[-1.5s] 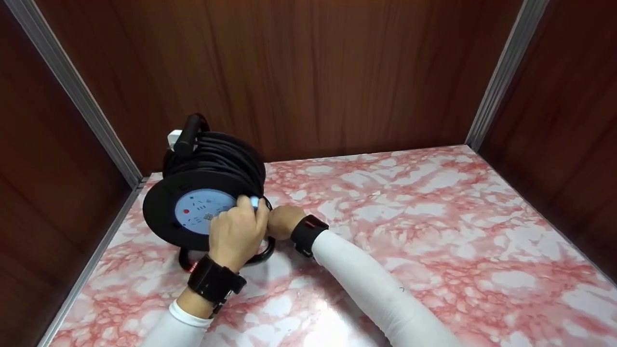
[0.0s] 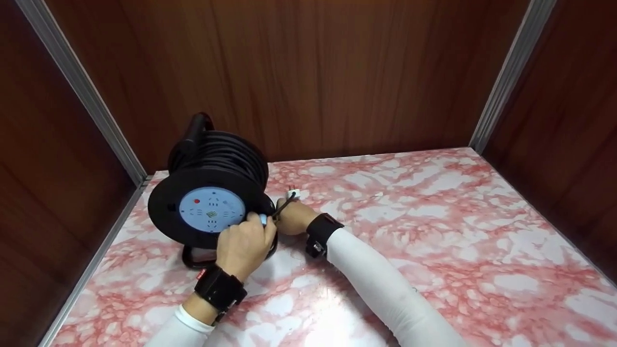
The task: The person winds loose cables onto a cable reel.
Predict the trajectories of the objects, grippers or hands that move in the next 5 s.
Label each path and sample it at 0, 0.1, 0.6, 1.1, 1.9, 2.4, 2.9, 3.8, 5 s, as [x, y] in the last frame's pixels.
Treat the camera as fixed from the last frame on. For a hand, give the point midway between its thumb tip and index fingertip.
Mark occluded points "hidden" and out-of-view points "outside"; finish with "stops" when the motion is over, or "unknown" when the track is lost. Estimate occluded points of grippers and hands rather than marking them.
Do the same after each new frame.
left hand: [268, 222] [267, 224] [253, 245] [230, 250] [180, 239] [165, 220] [184, 188] [246, 190] [268, 215]

